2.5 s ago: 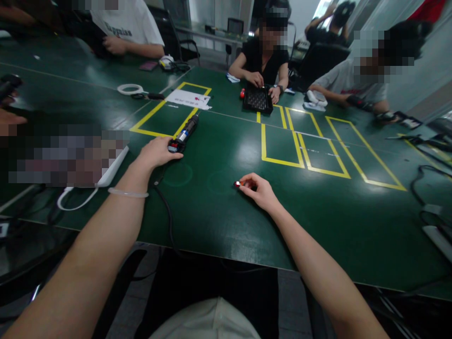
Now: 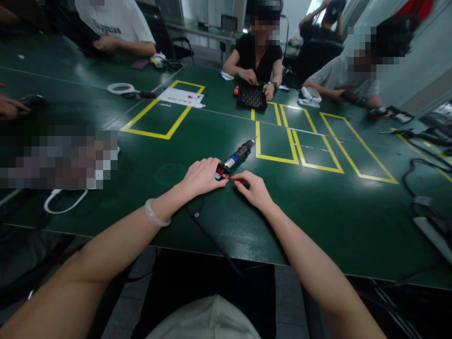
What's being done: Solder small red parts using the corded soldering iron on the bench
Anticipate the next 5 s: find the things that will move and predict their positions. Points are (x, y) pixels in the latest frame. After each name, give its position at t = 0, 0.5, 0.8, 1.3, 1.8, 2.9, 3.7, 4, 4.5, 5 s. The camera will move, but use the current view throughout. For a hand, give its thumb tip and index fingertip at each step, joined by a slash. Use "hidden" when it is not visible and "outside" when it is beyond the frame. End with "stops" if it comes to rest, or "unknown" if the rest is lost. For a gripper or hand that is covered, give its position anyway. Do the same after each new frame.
black corded tool with blue label: (234, 159) (197, 138) (187, 135) (172, 129) (171, 128) (170, 130) (170, 130) (170, 130) (180, 134) (187, 137)
small red part with metal tab: (225, 175) (187, 153) (178, 150) (162, 144) (161, 136) (231, 177) stops
left hand: (227, 180)/(220, 167) (192, 158)/(183, 147) unknown

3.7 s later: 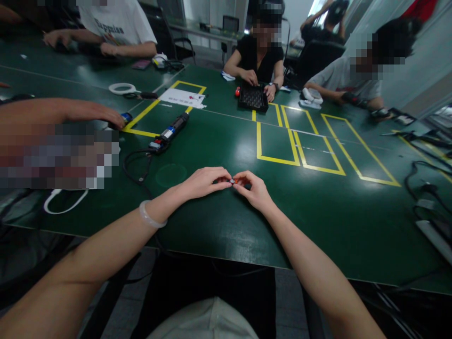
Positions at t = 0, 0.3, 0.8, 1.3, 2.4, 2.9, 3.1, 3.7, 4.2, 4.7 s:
black corded tool with blue label: (170, 133) (170, 133) (181, 136) (189, 138) (238, 163) (238, 163) (239, 162) (221, 151) (177, 132) (169, 130)
small red part with metal tab: (232, 181) (233, 181) (232, 183) (231, 182) (231, 181) (230, 180) (231, 179) (211, 165) (168, 146) (162, 146)
left hand: (231, 183)/(231, 182) (187, 148)/(178, 132) unknown
right hand: (233, 186)/(234, 181) (235, 185)/(236, 180) (234, 186)/(235, 181) (234, 185)/(235, 180) (234, 186)/(232, 184) (234, 183)/(231, 184) (235, 184)/(231, 182) (242, 182)/(239, 182) stops

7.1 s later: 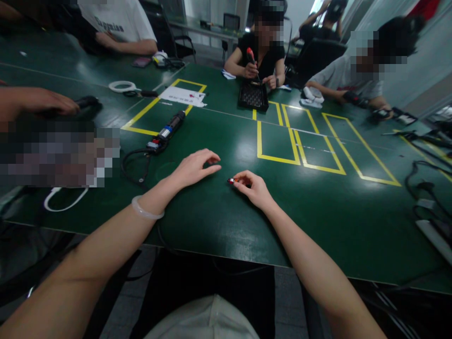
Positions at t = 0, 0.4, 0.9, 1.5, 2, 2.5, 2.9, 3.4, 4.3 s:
black corded tool with blue label: (167, 132) (169, 130) (168, 131) (196, 139) (237, 160) (242, 164) (243, 161) (239, 158) (166, 127)
small red part with metal tab: (231, 181) (230, 182) (231, 182) (231, 181) (235, 178) (234, 180) (232, 177) (222, 169) (153, 141)
left hand: (220, 167)/(219, 163) (170, 149)/(146, 138) (168, 151)/(153, 146) (194, 162)/(185, 153) (224, 183)/(222, 169) (226, 187)/(226, 173) (235, 182)/(224, 174) (224, 174)/(215, 166) (158, 145)/(140, 141)

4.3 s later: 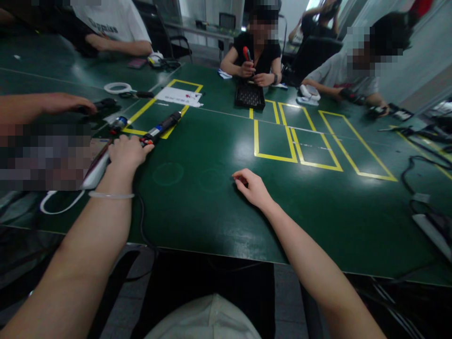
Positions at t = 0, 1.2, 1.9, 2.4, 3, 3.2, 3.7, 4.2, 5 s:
small red part with metal tab: (149, 142) (211, 165) (223, 184) (227, 180) stops
left hand: (154, 146)/(136, 142) (214, 162)/(214, 162) (227, 182)/(225, 182) (226, 182)/(226, 179) (225, 182)/(226, 178) (225, 180)/(225, 178) (226, 180)/(225, 178) (226, 182)/(225, 180) (158, 147)/(140, 149)
right hand: (237, 182)/(233, 179) (233, 181)/(230, 177) (224, 188)/(229, 185) (228, 184)/(231, 181) (228, 183)/(230, 179) (229, 180)/(231, 177) (228, 181)/(231, 178) stops

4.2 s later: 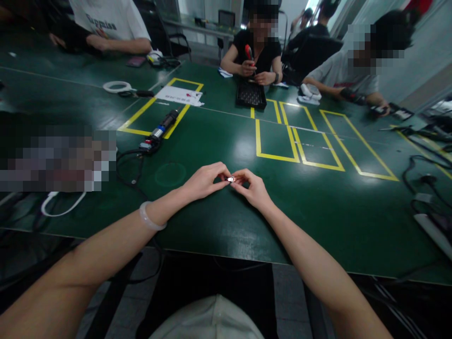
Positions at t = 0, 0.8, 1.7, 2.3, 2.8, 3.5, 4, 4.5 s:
black corded tool with blue label: (160, 130) (161, 129) (200, 142) (239, 160) (243, 162) (244, 163) (244, 160) (220, 145)
small red part with metal tab: (231, 179) (231, 180) (231, 181) (236, 177) (234, 179) (232, 177) (229, 174) (203, 158)
left hand: (229, 182)/(229, 180) (160, 148)/(141, 149) (196, 162)/(186, 153) (226, 182)/(220, 172) (228, 184)/(222, 173) (227, 183)/(222, 175) (232, 177)/(220, 171) (206, 161)/(195, 156)
right hand: (231, 185)/(233, 178) (233, 185)/(234, 180) (232, 185)/(234, 180) (237, 181)/(238, 178) (235, 182)/(238, 179) (234, 182)/(234, 181) (239, 180)/(230, 175) (242, 180)/(236, 174)

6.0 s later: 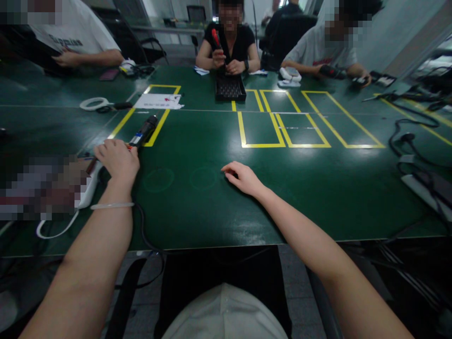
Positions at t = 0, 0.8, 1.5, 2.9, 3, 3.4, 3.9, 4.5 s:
black corded tool with blue label: (142, 135) (142, 136) (142, 136) (146, 136) (150, 137) (174, 139) (217, 154) (223, 157)
small red part with metal tab: hidden (202, 172) (216, 177) (216, 178) (216, 177) (218, 174) stops
left hand: (138, 149)/(125, 146) (205, 168)/(209, 157) (215, 179)/(220, 166) (154, 155)/(137, 159) (159, 156)/(141, 158) (178, 161)/(165, 159) (211, 177)/(204, 169) (214, 180)/(208, 170)
right hand: (227, 175)/(222, 174) (220, 178)/(216, 174) (216, 180)/(216, 176) (220, 181)/(219, 176) (219, 181)/(219, 176) (221, 178)/(221, 173) stops

